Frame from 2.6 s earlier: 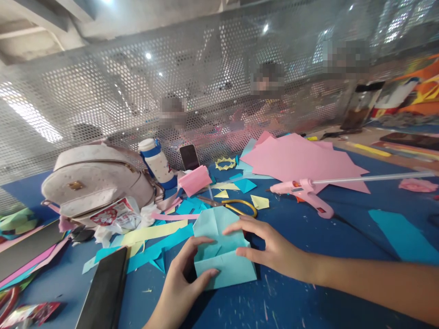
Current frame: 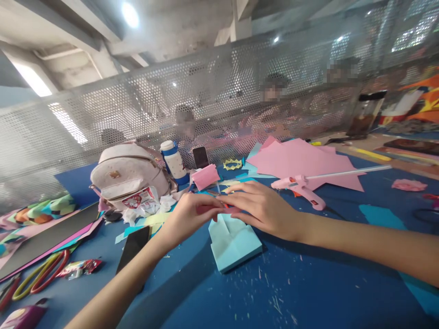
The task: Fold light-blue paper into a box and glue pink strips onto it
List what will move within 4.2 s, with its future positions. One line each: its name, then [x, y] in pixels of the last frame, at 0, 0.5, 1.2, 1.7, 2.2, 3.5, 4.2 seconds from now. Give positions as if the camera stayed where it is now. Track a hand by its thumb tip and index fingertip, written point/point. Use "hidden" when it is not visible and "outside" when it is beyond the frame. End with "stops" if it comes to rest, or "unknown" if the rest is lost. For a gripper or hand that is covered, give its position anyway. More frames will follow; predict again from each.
light-blue paper box: [235, 244] [235, 244] [235, 244] [239, 245] [243, 257] [241, 262] [247, 287]
pink paper strip: [221, 203] [237, 205] [224, 205] [231, 184] [239, 210] [244, 226] [241, 229]
left hand: [223, 208]/[224, 215] [214, 206]/[214, 207] [212, 204]/[210, 203] [218, 220]/[218, 220] [214, 249]/[231, 250] [219, 251]/[227, 255] [223, 253]/[223, 257]
right hand: [230, 215]/[217, 202] [242, 210]/[232, 196] [240, 203]/[235, 205] [245, 189]/[246, 192] [256, 207]/[250, 208] [254, 215]/[265, 226] [250, 247]/[249, 246]

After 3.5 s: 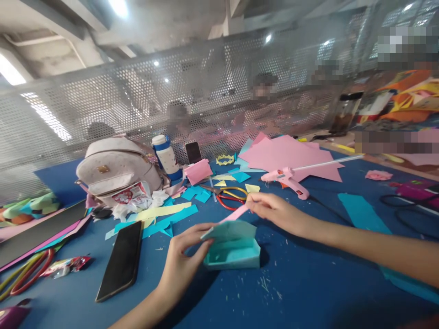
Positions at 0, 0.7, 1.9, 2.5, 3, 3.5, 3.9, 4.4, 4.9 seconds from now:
light-blue paper box: [233, 247] [238, 270] [239, 254] [234, 247] [229, 241] [226, 249] [224, 251] [226, 249] [235, 252]
pink paper strip: [235, 214] [232, 217] [253, 207] stops
right hand: [245, 203]/[255, 213] [241, 234]/[240, 234] [243, 241]/[234, 237] unknown

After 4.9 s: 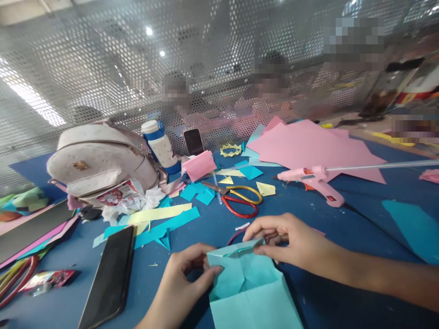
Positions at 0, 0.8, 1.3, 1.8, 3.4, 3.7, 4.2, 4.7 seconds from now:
light-blue paper box: [250, 288] [260, 264] [257, 280] [254, 289] [254, 284] [253, 289] [255, 290] [238, 252]
left hand: [219, 263]/[220, 258] [223, 253]/[221, 225] [226, 250]/[225, 254] [218, 253]/[229, 257] [199, 269]/[233, 259] [202, 265]/[242, 252] [231, 311]/[239, 249] [218, 255]/[224, 223]
right hand: [252, 250]/[244, 243] [256, 228]/[255, 225] [252, 245]/[252, 239] [260, 250]/[255, 255] unknown

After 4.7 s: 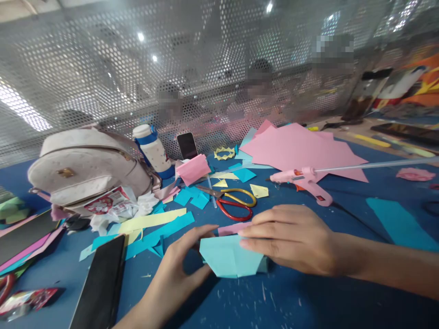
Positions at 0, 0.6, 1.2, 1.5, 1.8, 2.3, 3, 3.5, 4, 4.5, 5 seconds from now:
light-blue paper box: [233, 257] [234, 266] [233, 264] [237, 264] [240, 265] [240, 263] [243, 261] [230, 267] [235, 284] [238, 289] [245, 290]
left hand: [214, 261]/[219, 227] [202, 270]/[224, 233] [215, 257]/[223, 224] [213, 277]/[235, 255] [214, 271]/[235, 253] [224, 276]/[234, 251] [212, 271]/[231, 252] [205, 265]/[218, 232] [212, 253]/[227, 231] [224, 258]/[221, 274] [223, 258]/[223, 262]
right hand: [263, 248]/[244, 244] [270, 274]/[248, 272] [269, 280]/[248, 277] [266, 280]/[249, 275] [268, 283]/[246, 263] [268, 285]/[247, 260] [262, 241]/[242, 234] [255, 244]/[240, 244] [245, 248]/[260, 261] [244, 265]/[266, 261] [246, 252]/[251, 255]

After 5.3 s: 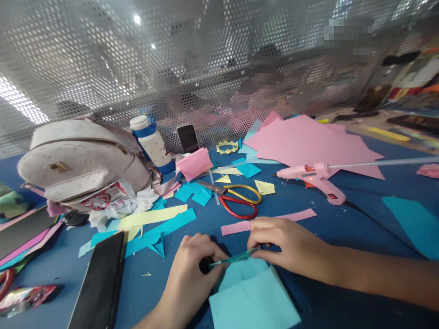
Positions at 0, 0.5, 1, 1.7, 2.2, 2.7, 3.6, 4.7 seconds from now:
light-blue paper box: [251, 292] [246, 281] [241, 275] [258, 291] [259, 285] [255, 284] [257, 304] [249, 296]
left hand: [220, 259]/[226, 268] [216, 262]/[228, 255] [214, 262]/[223, 257] [216, 265]/[229, 270] [228, 262]/[234, 267] [204, 268]/[214, 270] [211, 288]/[229, 289] [232, 325]/[237, 280]
right hand: [252, 252]/[251, 255] [267, 257]/[262, 282] [273, 260]/[264, 276] [253, 246]/[251, 256] [252, 257]/[242, 258] [285, 246]/[263, 254] [290, 278]/[270, 277] [289, 312]/[271, 302]

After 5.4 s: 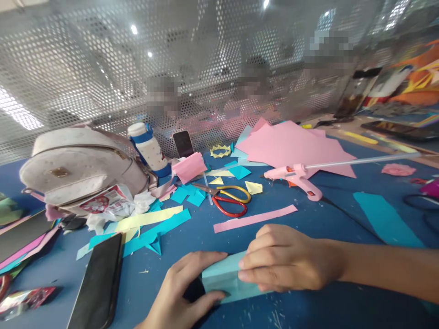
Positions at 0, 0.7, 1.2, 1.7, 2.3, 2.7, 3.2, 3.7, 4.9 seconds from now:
light-blue paper box: [233, 278] [231, 277] [241, 277] [241, 282] [242, 283] [241, 280] [242, 284] [246, 305] [209, 264]
pink paper strip: [255, 218] [255, 218] [255, 218] [255, 218] [255, 218] [255, 218] [255, 218] [255, 218] [251, 233]
small white paper scrap: hidden hidden hidden hidden hidden hidden [242, 226] [230, 224] hidden
left hand: [230, 294]/[229, 258] [224, 296]/[232, 268] [223, 301]/[231, 279] [218, 292]/[229, 272] [216, 286]/[229, 271] [220, 294]/[229, 266] [214, 298]/[232, 273] [212, 303]/[234, 276] [180, 240]/[183, 261]
right hand: [264, 290]/[244, 276] [267, 306]/[247, 292] [267, 237]/[259, 244] [267, 290]/[246, 264] [262, 255]/[244, 242] [238, 234]/[228, 224] [244, 222]/[243, 223] [237, 218]/[225, 207] [265, 235]/[261, 235]

